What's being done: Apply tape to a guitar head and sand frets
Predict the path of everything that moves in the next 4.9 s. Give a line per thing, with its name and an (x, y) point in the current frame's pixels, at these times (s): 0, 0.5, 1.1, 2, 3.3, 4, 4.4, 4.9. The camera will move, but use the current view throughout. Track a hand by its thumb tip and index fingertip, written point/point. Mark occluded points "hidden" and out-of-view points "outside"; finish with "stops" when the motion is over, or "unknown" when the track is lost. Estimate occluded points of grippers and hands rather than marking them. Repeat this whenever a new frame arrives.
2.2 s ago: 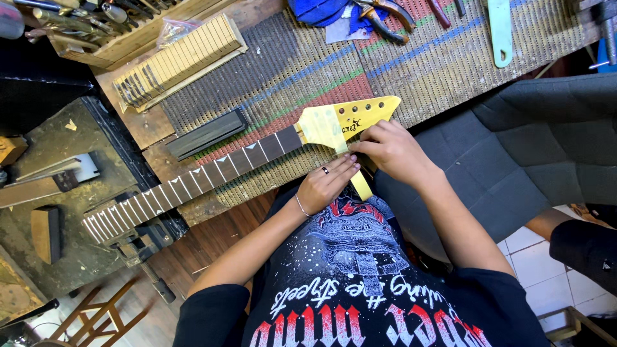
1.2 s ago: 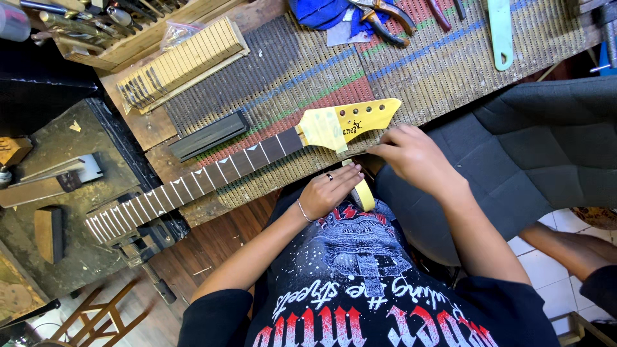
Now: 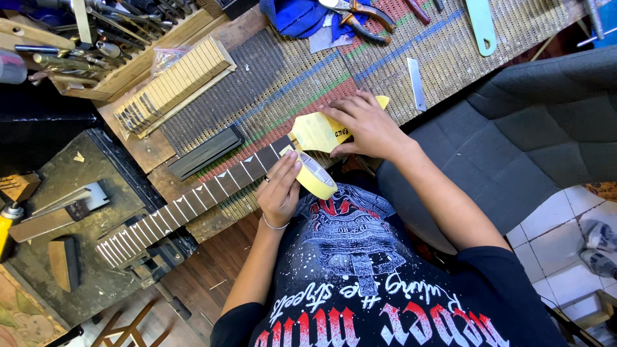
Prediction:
yellow masking tape roll: (315, 176) (303, 172) (306, 173) (297, 173) (316, 56) (299, 66) stops
black sanding block: (206, 153) (206, 153) (206, 153) (206, 153) (206, 153) (199, 158) (201, 144) (229, 142)
left hand: (301, 172)/(303, 165) (289, 168)/(289, 161) (290, 168)/(292, 161) (289, 180)/(297, 172) (279, 172)/(264, 147) (275, 170)/(256, 157) (198, 233)/(192, 231) (175, 210)/(181, 193)
right hand: (329, 157)/(323, 110) (332, 158)/(321, 111) (324, 161)/(320, 105) (306, 199)/(306, 189) (308, 90)/(312, 78) (200, 160)/(179, 141) (191, 175)/(180, 158) (225, 174)/(198, 152)

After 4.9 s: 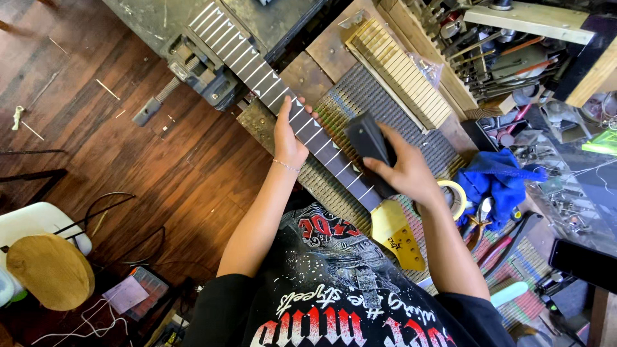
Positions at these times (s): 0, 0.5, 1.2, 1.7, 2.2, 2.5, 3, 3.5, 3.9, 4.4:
black sanding block: (371, 147) (356, 171) (305, 116) (287, 93) (212, 12) (253, 58) outside (249, 48) (209, 11) (216, 18)
left hand: (288, 99)/(304, 99) (276, 90)/(293, 88) (264, 85)/(288, 84) (257, 85)/(273, 85) (243, 87)/(261, 79) (248, 86)/(262, 81) (249, 88)/(260, 78) (262, 93)/(269, 83) (250, 83)/(256, 71) (254, 92)/(262, 80)
right hand: (362, 165)/(371, 130) (356, 187)/(358, 152) (301, 130)/(307, 95) (278, 102)/(279, 70) (204, 22)/outside (239, 65)/(240, 24) (195, 15)/outside (233, 57)/(231, 18) (209, 28)/outside (211, 30)/outside

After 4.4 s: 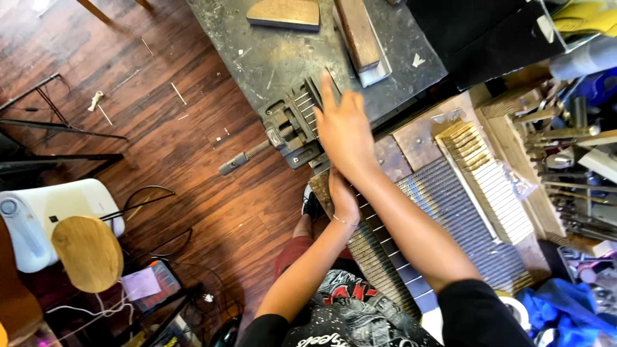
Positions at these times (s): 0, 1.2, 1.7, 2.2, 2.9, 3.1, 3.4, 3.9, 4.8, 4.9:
black sanding block: (318, 93) (321, 98) (316, 93) (340, 140) (314, 89) (339, 133) (316, 88) (334, 123) (342, 135) (335, 119)
right hand: (315, 110)/(326, 77) (317, 117)/(328, 83) (314, 108)/(324, 74) (335, 150)/(347, 115) (313, 105)/(323, 67) (333, 148)/(344, 116) (313, 107)/(322, 74) (329, 140)/(338, 107) (334, 151)/(346, 119) (326, 136)/(337, 104)

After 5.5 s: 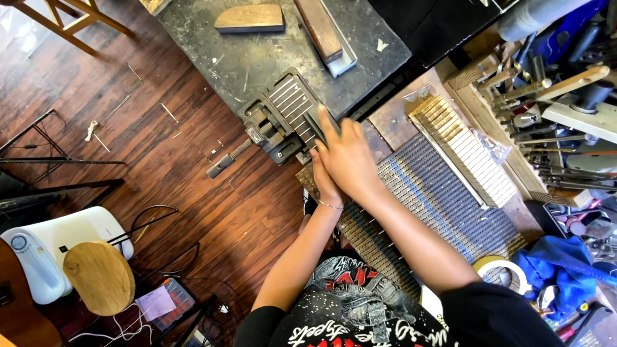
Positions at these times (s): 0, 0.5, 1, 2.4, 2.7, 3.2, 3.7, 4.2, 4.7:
black sanding block: (317, 124) (273, 59) (312, 114) (318, 124) (310, 116) (304, 107) (278, 76) (323, 136) (280, 76)
right hand: (313, 139)/(319, 108) (277, 82)/(281, 44) (307, 128)/(313, 97) (315, 138)/(320, 106) (305, 131)/(310, 100) (302, 126)/(307, 94) (279, 93)/(282, 59) (320, 150)/(325, 119) (284, 101)/(287, 66)

